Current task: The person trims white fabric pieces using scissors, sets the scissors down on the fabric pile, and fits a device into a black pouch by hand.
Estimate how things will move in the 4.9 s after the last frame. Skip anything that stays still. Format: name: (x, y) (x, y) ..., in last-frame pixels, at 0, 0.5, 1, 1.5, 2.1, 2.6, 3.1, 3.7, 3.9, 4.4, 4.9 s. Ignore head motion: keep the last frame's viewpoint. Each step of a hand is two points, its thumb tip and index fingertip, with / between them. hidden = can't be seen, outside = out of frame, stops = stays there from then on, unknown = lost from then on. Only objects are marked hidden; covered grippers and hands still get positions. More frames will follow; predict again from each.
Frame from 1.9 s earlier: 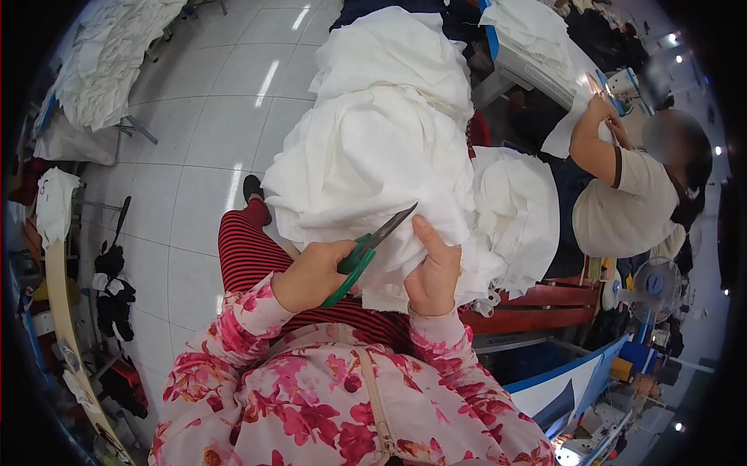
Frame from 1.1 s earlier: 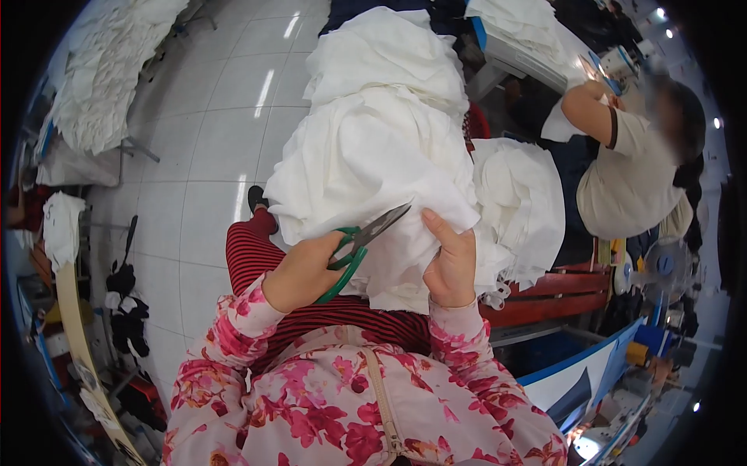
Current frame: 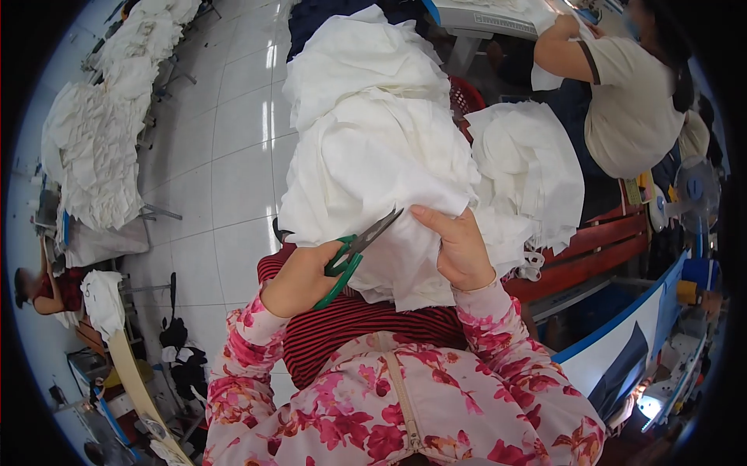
green-handled scissors: (356, 247) (354, 248) (351, 249) (272, 231) (352, 182) (338, 184) (306, 160) (322, 191) (364, 241) (374, 241) (374, 239)
white fabric piece: (394, 204) (400, 203) (394, 203) (361, 223) (370, 242) (379, 248) (382, 223) (401, 218) (413, 209) stops
left hand: (346, 283)/(351, 253) (342, 277)/(354, 256) (340, 276)/(349, 256) (307, 227)/(301, 223) (365, 222)/(335, 200) (364, 220)/(357, 210) (354, 196)/(324, 189) (335, 207)/(310, 194) (359, 265)/(351, 243) (372, 263)/(363, 249) (371, 260)/(363, 240)
right hand: (417, 210)/(418, 178) (420, 211)/(415, 185) (424, 207)/(421, 179) (350, 282)/(339, 257) (396, 229)/(386, 195) (425, 226)/(405, 191) (407, 223)/(407, 183) (426, 212)/(410, 184) (442, 194)/(425, 175) (441, 186)/(422, 174) (444, 184)/(425, 170)

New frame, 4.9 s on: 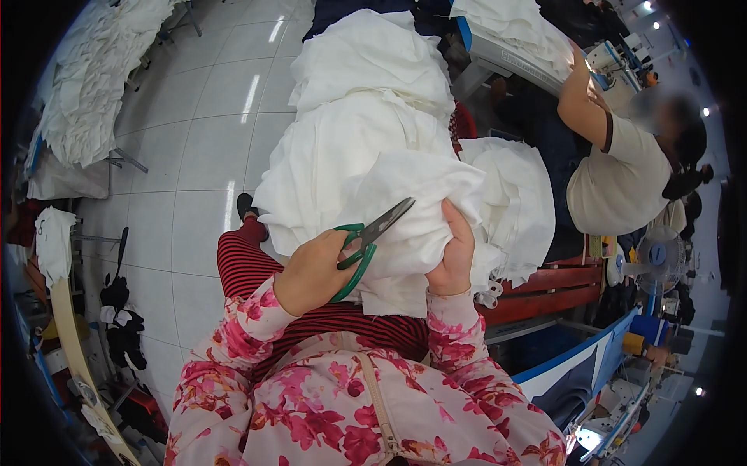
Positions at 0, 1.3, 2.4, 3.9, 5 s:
green-handled scissors: (364, 239) (367, 235) (377, 235) (381, 247) (370, 241)
white fabric piece: (413, 213) (419, 220) (424, 220) (422, 225) (428, 229)
left hand: (357, 259)/(352, 237) (353, 261)/(360, 251) (370, 263)/(367, 239) (367, 279)/(376, 266) (357, 258)/(364, 237)
right hand: (448, 202)/(431, 184) (437, 211)/(435, 187) (456, 210)/(439, 192) (445, 205)/(446, 180) (452, 203)/(454, 177)

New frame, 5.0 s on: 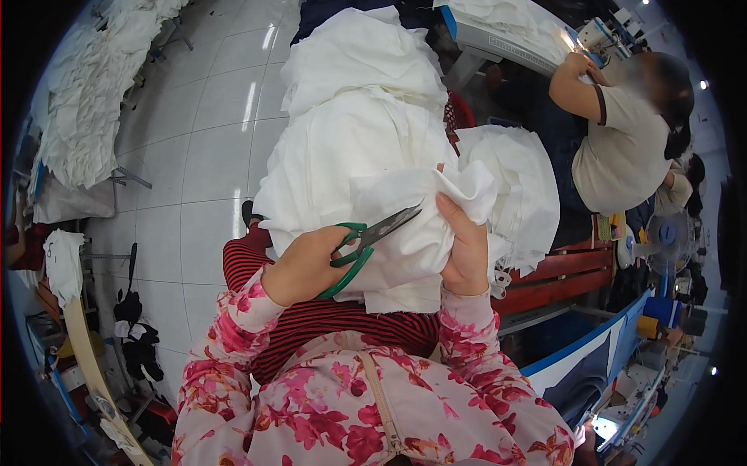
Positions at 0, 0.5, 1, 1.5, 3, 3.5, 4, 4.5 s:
green-handled scissors: (364, 240) (364, 241) (361, 243) (362, 243) (201, 219) (284, 211) stops
white fabric piece: (414, 224) (415, 226) (415, 226) (415, 226) (373, 55) (360, 55) stops
left hand: (353, 258)/(358, 236) (351, 260)/(357, 242) (343, 267)/(349, 259) (347, 264)/(348, 258) (220, 233)/(219, 220) (308, 228)/(297, 226) (311, 226)/(297, 224) (311, 228)/(292, 228)
right hand: (442, 196)/(443, 168) (435, 199)/(439, 172) (433, 202)/(435, 172) (431, 203)/(435, 172) (424, 68)/(431, 68) (421, 182)/(420, 176) (399, 218)/(399, 205) (356, 255)/(349, 248)

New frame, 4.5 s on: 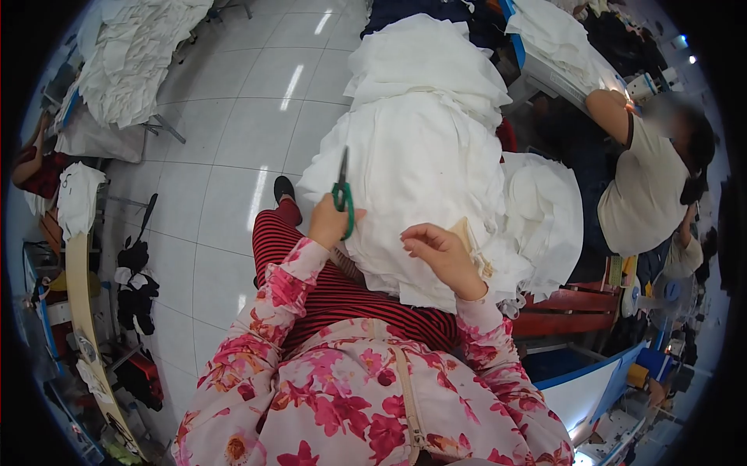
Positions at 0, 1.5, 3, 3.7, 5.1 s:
green-handled scissors: (342, 192) (367, 183) (381, 134) (392, 193) (409, 166)
white fabric piece: (409, 186) (419, 174) (434, 200) (443, 188) (409, 215)
left hand: (360, 213)/(340, 209) (394, 200)/(384, 199) (403, 171)/(391, 163) (430, 222)/(415, 219) (420, 192)/(395, 176)
right hand: (410, 245)/(404, 237) (441, 229)/(438, 193) (462, 200)/(470, 171) (467, 170)/(462, 132) (429, 228)/(433, 204)

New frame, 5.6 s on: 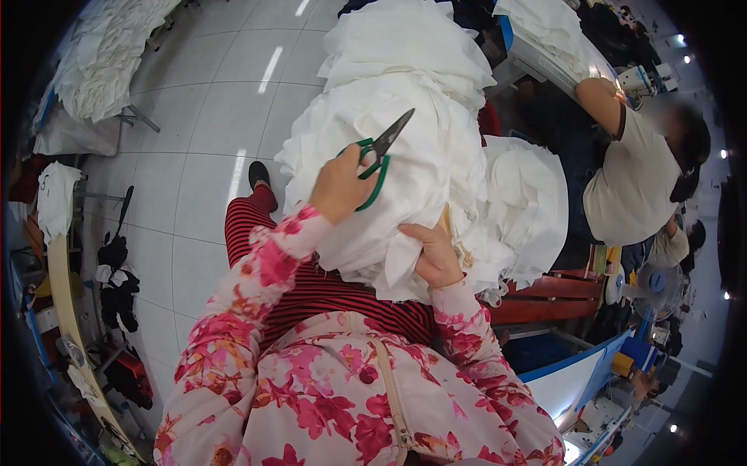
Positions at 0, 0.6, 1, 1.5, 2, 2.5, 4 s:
green-handled scissors: (377, 153) (367, 199) (371, 194) (369, 193) (359, 189) (334, 251) (336, 260)
white fabric piece: (385, 200) (390, 199) (389, 200) (388, 196) (385, 196) (371, 192) (371, 197)
left hand: (379, 177)/(358, 165) (375, 225)/(365, 218) (380, 223)/(364, 208) (386, 226)/(365, 207) (374, 219)/(355, 203) (335, 277)/(325, 259) (337, 285)/(333, 282)
right hand: (403, 225)/(401, 206) (395, 222)/(399, 202) (392, 222)/(391, 202) (405, 212)/(407, 192) stops

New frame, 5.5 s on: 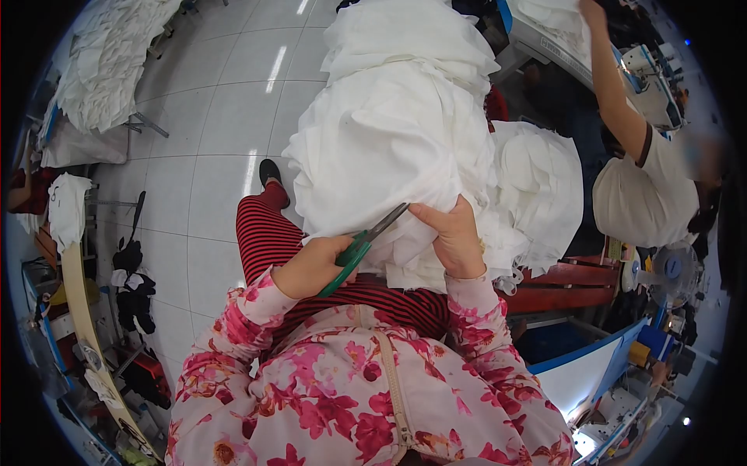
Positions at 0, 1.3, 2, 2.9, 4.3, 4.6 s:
green-handled scissors: (361, 243) (368, 239) (367, 235) (372, 230) stops
white fabric piece: (389, 184) (396, 182) (397, 183) (399, 183) stops
left hand: (356, 269)/(361, 258) (354, 266)/(364, 256) (354, 262)/(358, 244) (365, 248)/(360, 232) (362, 253)/(373, 238) (364, 253)/(375, 238)
right hand: (414, 206)/(423, 171) (418, 208)/(420, 177) (434, 197)/(428, 174) (428, 198)/(430, 173) (438, 192)/(434, 169) (437, 194)/(436, 170)

